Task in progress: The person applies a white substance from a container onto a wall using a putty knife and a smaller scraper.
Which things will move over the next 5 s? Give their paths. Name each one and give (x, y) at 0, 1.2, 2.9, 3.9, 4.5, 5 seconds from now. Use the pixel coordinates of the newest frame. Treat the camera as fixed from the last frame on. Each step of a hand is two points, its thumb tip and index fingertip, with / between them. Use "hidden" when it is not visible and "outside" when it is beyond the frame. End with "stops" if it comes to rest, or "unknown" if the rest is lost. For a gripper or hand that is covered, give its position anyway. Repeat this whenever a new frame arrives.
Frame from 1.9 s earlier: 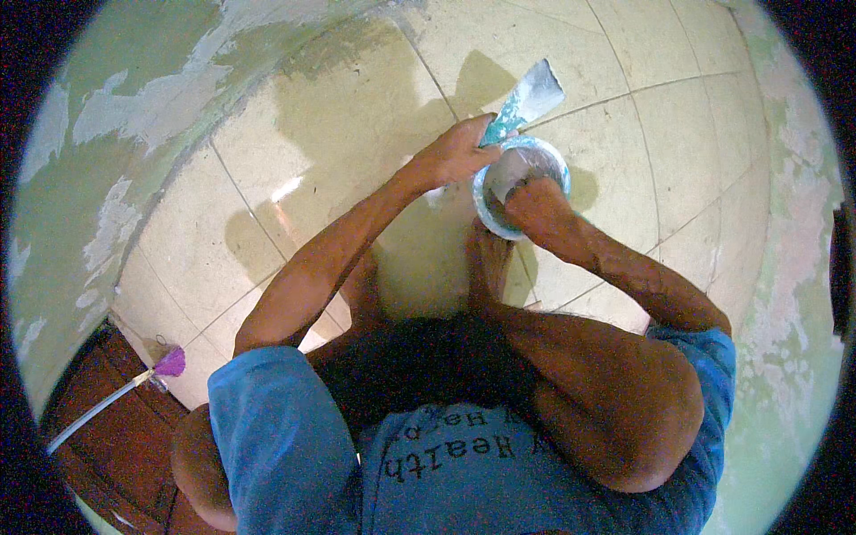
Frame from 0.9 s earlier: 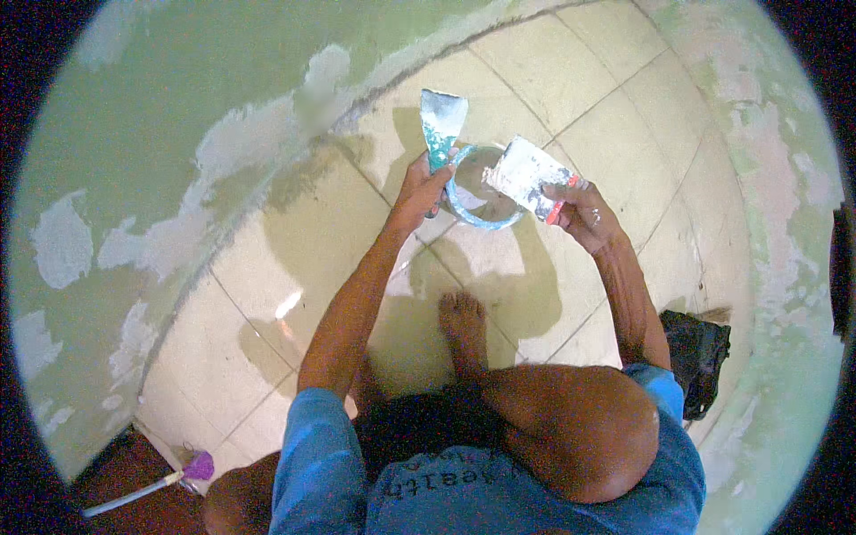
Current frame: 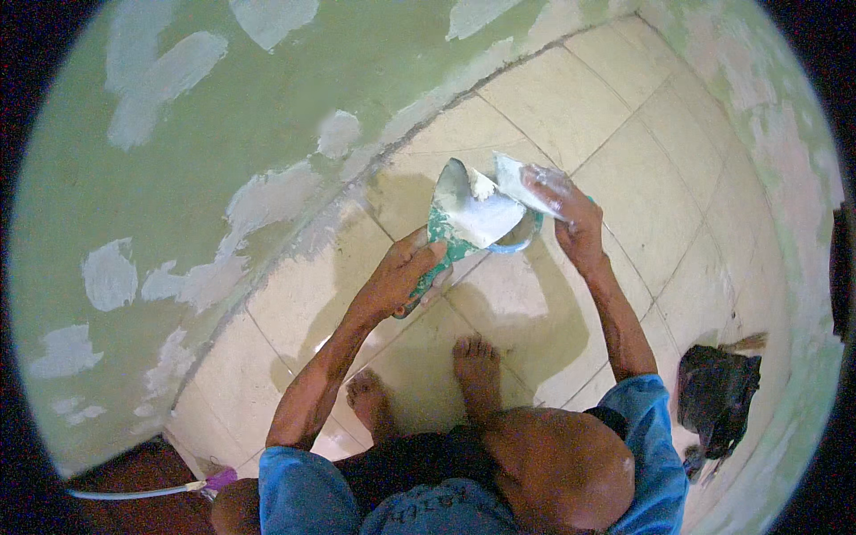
putty knife with green handle: (457, 230) (440, 210) (116, 411) (129, 385) (128, 375) (129, 371)
small flat scraper with orange grip: (524, 185) (510, 211) (284, 186) (217, 213) (253, 162) (217, 190)
left hand: (441, 245)/(448, 244) (436, 227)/(440, 225) (124, 429)/(144, 426) (135, 401)/(153, 398) (136, 393)/(153, 388) (137, 386)/(152, 381)
right hand: (544, 204)/(529, 184) (538, 240)/(515, 214) (269, 206)/(288, 164) (216, 243)/(225, 191) (236, 185)/(267, 145) (207, 203)/(236, 172)

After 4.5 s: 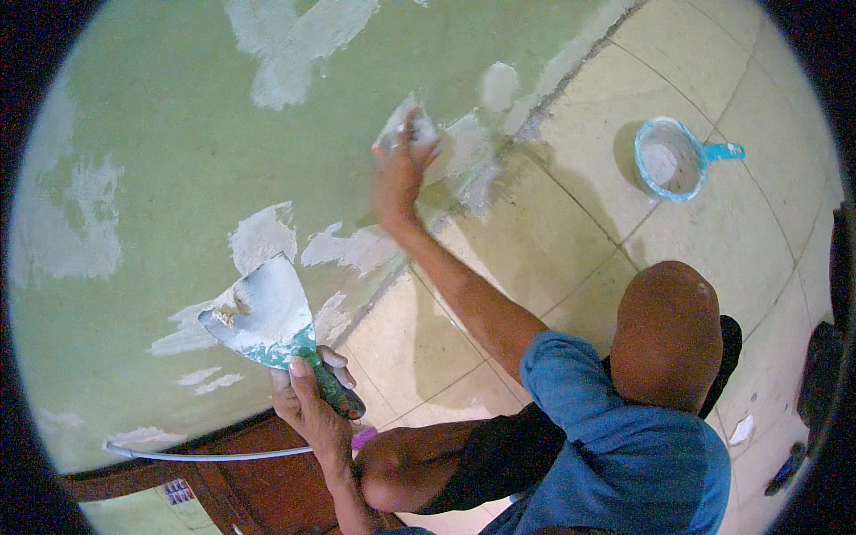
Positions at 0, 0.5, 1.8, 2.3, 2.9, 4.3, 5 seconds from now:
putty knife with green handle: (285, 340) (287, 336) (292, 324) (288, 341) (284, 330) (298, 339) (321, 298)
small flat scraper with orange grip: (404, 127) (370, 158) (350, 178) (378, 183) (394, 206) (437, 103) (442, 190)
left hand: (294, 357)/(313, 351) (297, 350)/(314, 344) (300, 341)/(316, 336) (300, 354)/(316, 350) (292, 343)/(309, 338) (305, 358)/(317, 351) (330, 320)/(348, 320)
right hand: (389, 152)/(415, 109) (362, 171)/(386, 140) (358, 206)/(350, 154) (371, 211)/(385, 169) (390, 225)/(392, 184) (449, 129)/(426, 88) (447, 207)/(429, 172)

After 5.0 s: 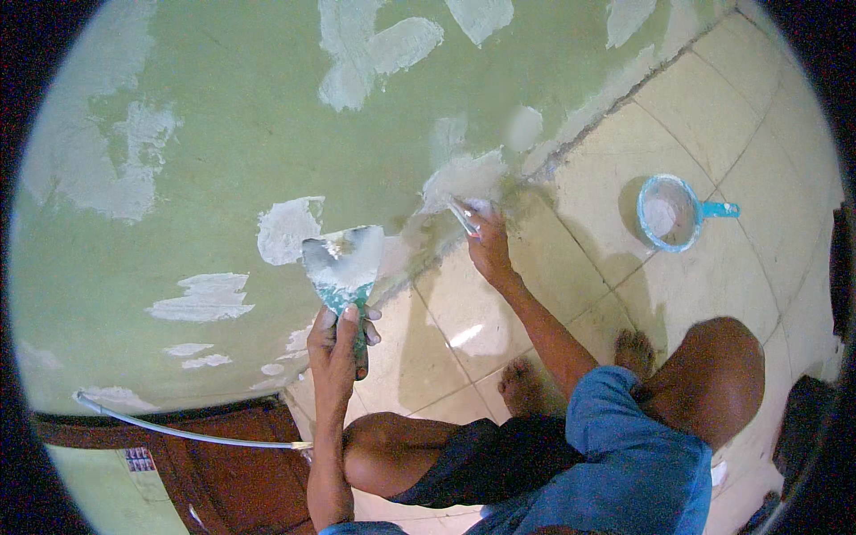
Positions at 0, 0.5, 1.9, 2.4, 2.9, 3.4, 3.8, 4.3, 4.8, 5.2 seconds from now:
putty knife with green handle: (345, 286) (374, 265) (355, 255) (346, 266) (349, 266) (353, 262) (353, 262) (349, 276) (352, 269) (356, 271)
small flat scraper with orange grip: (467, 214) (466, 212) (497, 123) (513, 69) (498, 56) (434, 97) (474, 71) (467, 84) (434, 118) (505, 98)
left hand: (350, 308)/(365, 313) (374, 288)/(384, 293) (360, 283)/(371, 288) (353, 294)/(365, 299) (355, 289)/(367, 298) (360, 288)/(369, 296) (360, 290)/(370, 299) (353, 303)/(363, 311) (357, 295)/(366, 304) (360, 296)/(369, 304)
right hand: (468, 231)/(458, 195) (469, 230)/(454, 197) (479, 133)/(493, 100) (487, 101)/(520, 60) (481, 68)/(501, 37) (432, 119)/(448, 70) (456, 96)/(474, 57) (456, 99)/(468, 73) (431, 139)/(448, 99) (478, 99)/(494, 87)

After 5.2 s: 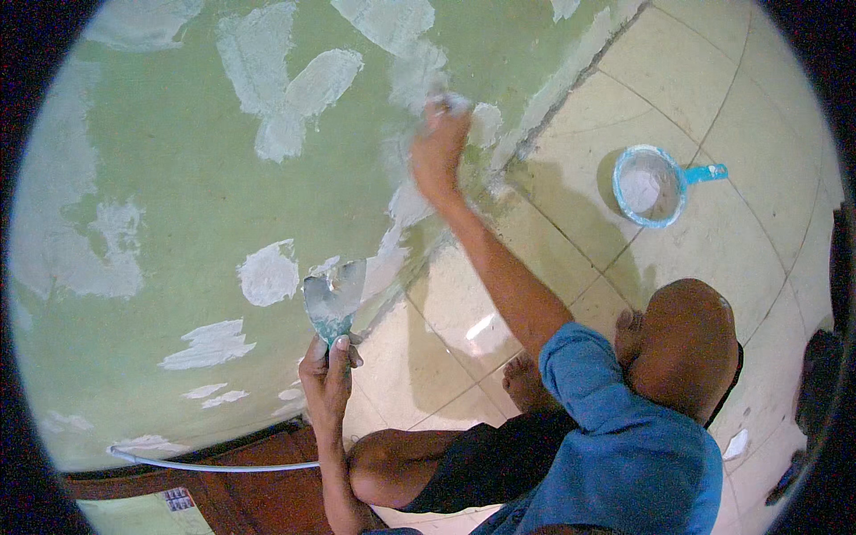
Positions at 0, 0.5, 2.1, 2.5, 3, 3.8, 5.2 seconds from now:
putty knife with green handle: (333, 314) (334, 321) (284, 354) (284, 350) (282, 361) (289, 355) (287, 353)
small flat scraper with orange grip: (448, 107) (465, 87) (470, 112) (436, 155) (463, 146) (386, 202) (440, 255)
left hand: (341, 338)/(351, 341) (341, 345)/(350, 347) (294, 366)/(307, 361) stops
right hand: (420, 115)/(435, 98) (438, 101)/(452, 81) (455, 129)/(473, 111) (418, 177)/(422, 149) (423, 174)/(432, 143) (380, 228)/(395, 185) (448, 253)/(441, 253)

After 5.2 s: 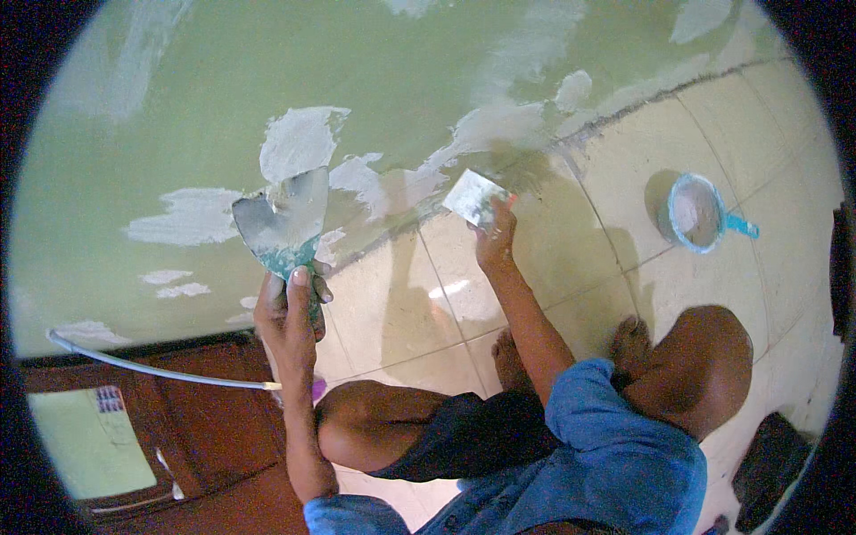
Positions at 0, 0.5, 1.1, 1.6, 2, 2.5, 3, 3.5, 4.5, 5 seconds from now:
putty knife with green handle: (288, 249) (404, 243) (461, 247) (463, 264) (472, 266) (456, 266) (461, 276) (464, 272) (407, 331) (381, 316)
small flat scraper with orange grip: (477, 198) (500, 207) (529, 191) (530, 211) (512, 249) (531, 189) (514, 239) (497, 245) (485, 167) (497, 168)
left hand: (297, 271)/(314, 268) (421, 256)/(423, 254) (451, 256)/(466, 258) (453, 275)/(466, 274) (474, 276)/(472, 258) (470, 290)/(461, 277) (485, 279)/(478, 274) (490, 277)/(481, 273) (422, 333)/(425, 332) (393, 320)/(396, 322)
right hand: (488, 199)/(478, 197) (516, 213)/(510, 196) (535, 216)/(518, 190) (560, 210)/(539, 198) (524, 242)/(517, 232) (536, 192)/(522, 176) (528, 253)/(520, 244) (516, 255)/(500, 235) (491, 195)/(477, 163) (499, 190)/(486, 160)

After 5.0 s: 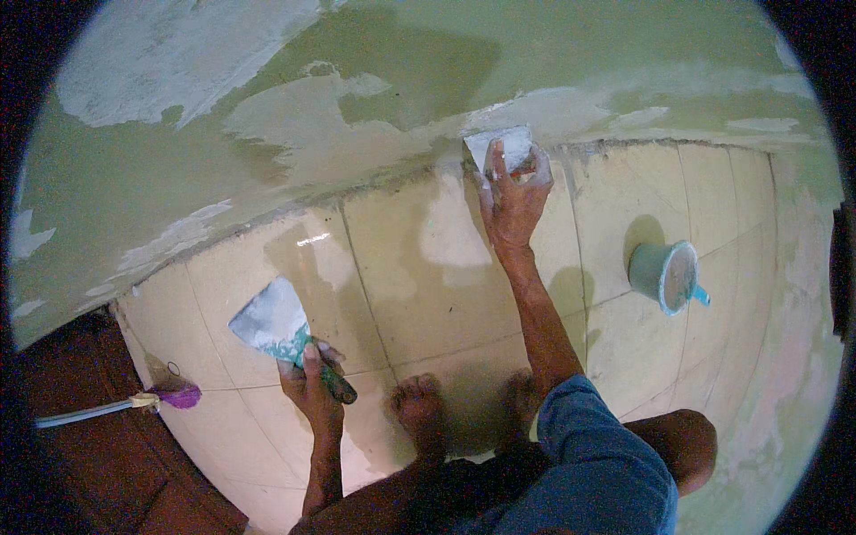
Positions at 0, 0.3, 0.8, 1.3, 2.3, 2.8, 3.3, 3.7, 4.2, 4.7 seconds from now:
putty knife with green handle: (288, 340) (291, 337) (283, 369) (285, 373) (286, 371) stops
small flat scraper with orange grip: (500, 152) (502, 131) (512, 152) (496, 130) (491, 120) (476, 126) (490, 125) (501, 150) (447, 159) (461, 156)
left hand: (308, 349)/(310, 348) (311, 345)/(311, 343) (303, 373)/(305, 373) (305, 379)/(310, 377) (306, 374)/(308, 373) stops
right hand: (485, 179)/(497, 139) (482, 170)/(499, 122) (498, 189)/(515, 139) (480, 159)/(493, 114) (476, 164)/(498, 109) (458, 173)/(480, 119) (463, 153)/(490, 115) (479, 158)/(504, 136) (412, 185)/(459, 143) (429, 170)/(478, 138)

